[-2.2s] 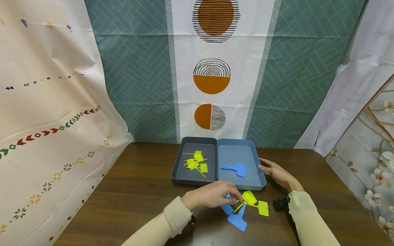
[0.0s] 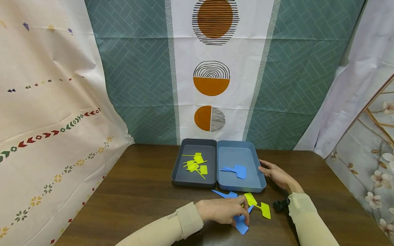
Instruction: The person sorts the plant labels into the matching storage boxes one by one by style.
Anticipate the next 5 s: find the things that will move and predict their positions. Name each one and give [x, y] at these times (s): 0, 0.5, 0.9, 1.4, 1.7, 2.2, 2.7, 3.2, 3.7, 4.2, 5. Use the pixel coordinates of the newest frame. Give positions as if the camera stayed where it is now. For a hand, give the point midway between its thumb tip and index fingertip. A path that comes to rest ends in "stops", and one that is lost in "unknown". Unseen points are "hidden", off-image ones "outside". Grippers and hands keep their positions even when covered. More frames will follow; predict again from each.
blue plant label: [241, 223] [240, 223] [237, 218] [237, 203] [236, 181] [237, 164] [239, 156] [239, 157] [233, 170] stops
left hand: [240, 228] [238, 226] [237, 220] [238, 203] [238, 180] [239, 162] [239, 152] [241, 153] [238, 154] [240, 161] [233, 175]

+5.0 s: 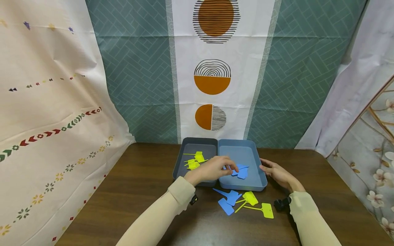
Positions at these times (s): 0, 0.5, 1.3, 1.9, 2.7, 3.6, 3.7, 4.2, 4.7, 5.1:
blue plant label: [227, 206] [227, 206] [227, 206] [227, 207] [227, 209] [222, 204] [222, 203] [218, 202] [219, 199] [221, 195]
left hand: [234, 174] [233, 184] [229, 200] [224, 207] [222, 209] [220, 199] [220, 199] [217, 195] [217, 196] [219, 192]

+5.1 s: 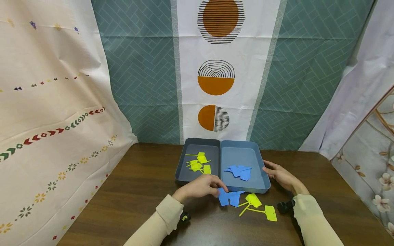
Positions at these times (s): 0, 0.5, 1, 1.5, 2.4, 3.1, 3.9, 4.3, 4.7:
blue plant label: [224, 197] [226, 189] [233, 174] [238, 160] [236, 166] stops
left hand: [222, 194] [224, 186] [231, 169] [238, 155] [235, 151] [231, 162] [229, 179] [230, 188] [230, 196]

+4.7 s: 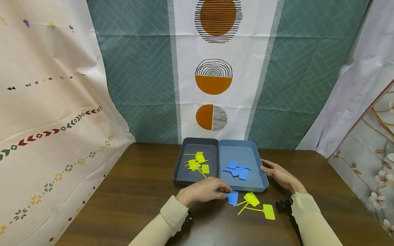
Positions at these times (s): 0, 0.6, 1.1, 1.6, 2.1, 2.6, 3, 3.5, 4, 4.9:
blue plant label: [233, 198] [232, 198] [232, 198] [231, 201] [229, 204] [229, 207] [228, 203] [229, 200] [229, 195] [236, 163]
left hand: [228, 195] [228, 202] [228, 203] [226, 205] [230, 207] [231, 211] [231, 201] [231, 198] [231, 193] [238, 161]

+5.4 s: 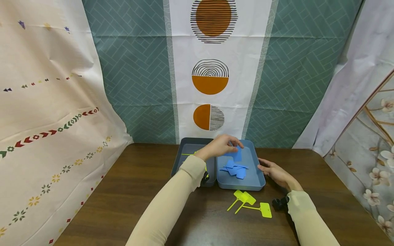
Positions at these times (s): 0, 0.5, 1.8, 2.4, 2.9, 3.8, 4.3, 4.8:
blue plant label: [237, 154] [242, 150] [236, 162] stops
yellow plant label: [239, 195] [239, 195] [239, 195] [239, 195] [239, 196] [239, 200] [232, 203] [231, 206]
left hand: [239, 149] [244, 145] [239, 183] [241, 197] [242, 202] [238, 208] [234, 208] [232, 209]

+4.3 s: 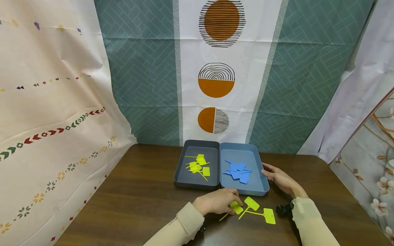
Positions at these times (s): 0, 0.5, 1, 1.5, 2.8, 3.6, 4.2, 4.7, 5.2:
yellow plant label: [236, 208] [234, 211] [233, 210] [235, 211] [226, 180] [207, 160] [203, 152] [202, 150] [200, 160]
left hand: [237, 212] [235, 213] [234, 212] [235, 214] [226, 178] [207, 156] [203, 148] [203, 144] [201, 145]

